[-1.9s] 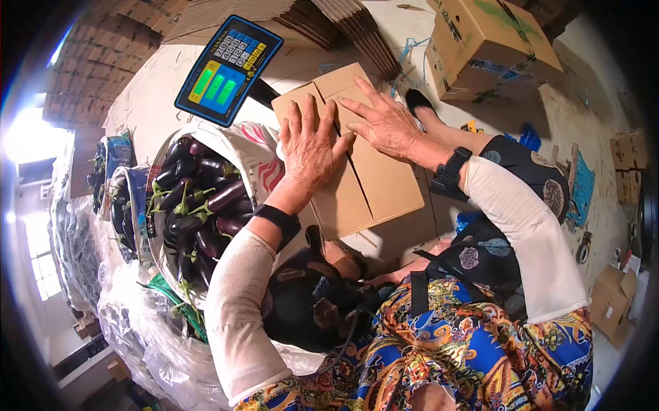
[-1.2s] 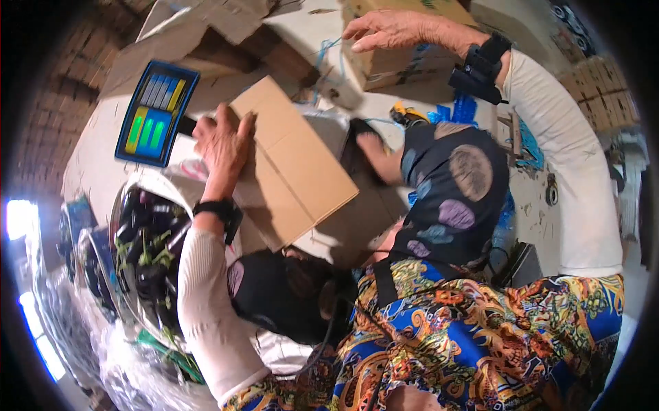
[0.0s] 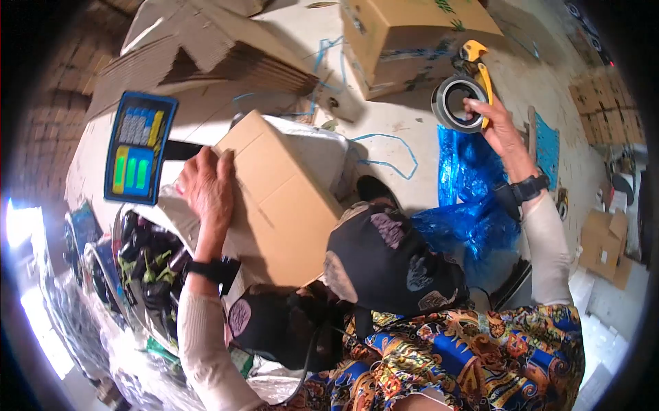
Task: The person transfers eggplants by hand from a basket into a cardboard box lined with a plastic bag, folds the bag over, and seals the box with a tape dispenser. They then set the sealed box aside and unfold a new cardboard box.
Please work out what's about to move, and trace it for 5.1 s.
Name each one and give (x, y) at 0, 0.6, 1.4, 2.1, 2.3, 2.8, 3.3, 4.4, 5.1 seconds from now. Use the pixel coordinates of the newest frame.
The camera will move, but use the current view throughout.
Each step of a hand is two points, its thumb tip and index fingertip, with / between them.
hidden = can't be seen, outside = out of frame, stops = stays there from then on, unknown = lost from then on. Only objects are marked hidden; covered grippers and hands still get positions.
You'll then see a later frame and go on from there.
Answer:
cardboard box with green print: (276, 200) (275, 203) (277, 205) (277, 205) (277, 205) (280, 199) (255, 212) (252, 209) (288, 187)
yellow tape dispenser: (465, 90) (210, 169) (210, 235) (221, 227) (220, 227) (224, 223) (234, 215) (330, 149) (268, 167)
left hand: (228, 156)/(210, 150) (229, 158)/(210, 156) (175, 242)/(207, 229) (202, 244)/(211, 249) (203, 239)/(214, 245) (245, 212)/(245, 214) (227, 169)/(202, 152) (202, 192)/(203, 182) (244, 193)/(251, 190)
right hand: (473, 102)/(468, 92) (252, 208)/(228, 128) (246, 240)/(213, 211) (263, 221)/(231, 196) (263, 221)/(231, 196) (264, 218)/(234, 194) (261, 216)/(238, 187) (352, 160)/(332, 132) (302, 172)/(275, 137)

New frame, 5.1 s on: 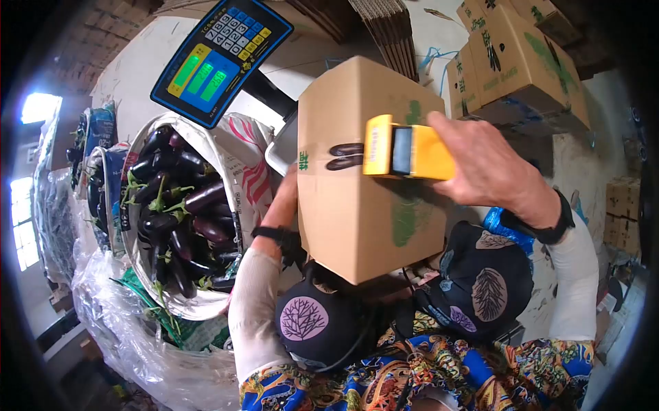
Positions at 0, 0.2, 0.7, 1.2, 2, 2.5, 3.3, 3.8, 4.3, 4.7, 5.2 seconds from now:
cardboard box with green print: (369, 173) (359, 176) (334, 174) (332, 171) (361, 183) (330, 171) (326, 171) (325, 171) (386, 168) (415, 179) (377, 187)
yellow tape dispenser: (407, 150) (334, 151) (366, 157) (422, 159) (334, 158) (414, 162) (417, 169) (410, 159) (509, 146) (503, 139) (462, 155)
left hand: (313, 159)/(317, 158) (269, 141)/(293, 136) (272, 137)/(278, 141) (267, 144)/(281, 145) (303, 150)/(302, 129) (273, 146)/(278, 148) (270, 147)/(277, 151) (272, 148)/(281, 148) (397, 154)/(358, 97) (449, 182)/(447, 139) (323, 227)/(334, 216)
right hand: (433, 172)/(433, 126) (377, 168)/(373, 132) (405, 174)/(398, 136) (435, 179)/(433, 147) (379, 168)/(377, 132) (442, 185)/(439, 141) (428, 182)/(427, 161) (413, 174)/(411, 166) (514, 137)/(497, 131) (505, 132)/(491, 124) (458, 150)/(453, 149)

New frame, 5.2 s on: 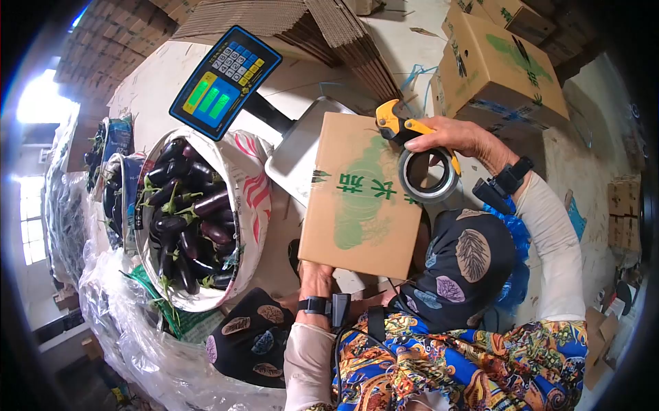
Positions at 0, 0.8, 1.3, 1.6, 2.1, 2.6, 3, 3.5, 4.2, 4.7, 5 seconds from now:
cardboard box with green print: (364, 195) (346, 182) (370, 179) (368, 186) (368, 186) (368, 186) (368, 186) (366, 190) (347, 197) (359, 186) (368, 185)
yellow tape dispenser: (417, 152) (440, 162) (359, 154) (341, 168) (312, 178) (330, 174) (315, 177) (326, 181) (319, 179) (438, 170) (476, 177)
left hand: (310, 227)/(321, 219) (271, 143)/(280, 144) (297, 159)/(282, 146) (241, 160)/(284, 161) (271, 176)/(284, 184) (249, 191)/(253, 191) (262, 191)/(270, 197) (303, 185)/(301, 187) (281, 150)/(281, 141) (288, 147)/(276, 139) (290, 145)/(283, 146)
right hand: (408, 146)/(412, 149) (438, 150)/(428, 150) (355, 185)/(365, 135) (343, 205)/(344, 154) (333, 202)/(319, 163) (346, 195)/(325, 160) (330, 197)/(308, 159) (327, 199)/(313, 167) (332, 194)/(316, 162) (456, 183)/(451, 148) (484, 192)/(488, 164)

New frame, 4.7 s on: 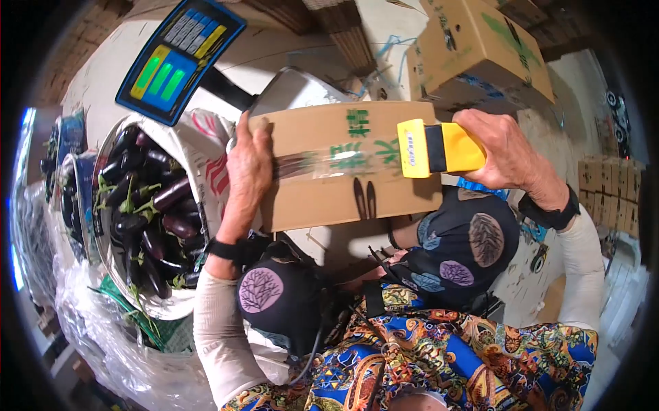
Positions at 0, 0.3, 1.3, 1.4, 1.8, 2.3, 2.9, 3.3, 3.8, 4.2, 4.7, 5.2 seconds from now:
cardboard box with green print: (345, 164) (353, 163) (343, 167) (345, 167) (337, 170) (347, 162) (344, 165) (333, 172) (400, 132) (520, 44) (526, 42) (527, 32)
yellow tape dispenser: (440, 148) (468, 155) (442, 178) (430, 173) (434, 155) stops
left hand: (261, 122)/(245, 114) (264, 120)/(253, 122) (252, 122)/(249, 127) (254, 121)/(253, 128) (242, 127)/(248, 132) (344, 150)/(331, 100) (234, 132)/(245, 113) (247, 156)/(270, 148) (267, 73)/(294, 75) outside outside outside/(479, 5)
right hand: (462, 163)/(461, 126) (480, 171)/(486, 143) (447, 189)/(453, 169) (442, 187)/(447, 166) (415, 159)/(409, 148) (353, 183)/(349, 114) (435, 125)/(410, 109) (409, 118)/(376, 129) (539, 91)/(495, 84) (611, 99)/(584, 77) (617, 113)/(596, 86) (582, 105)/(570, 92)

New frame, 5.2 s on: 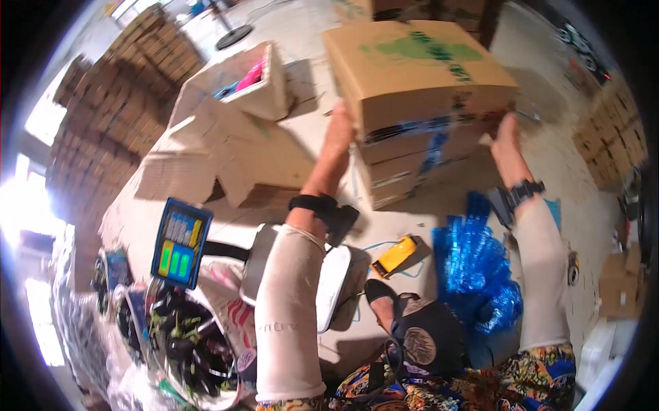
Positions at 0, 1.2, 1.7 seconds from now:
flattened cardboard box: (257, 149) (296, 148) (265, 275)
left hand: (339, 102)/(348, 108) (298, 236)/(298, 222) (217, 279)/(227, 267)
right hand: (509, 105)/(493, 101) (331, 165)/(335, 158) (434, 402)/(427, 373)

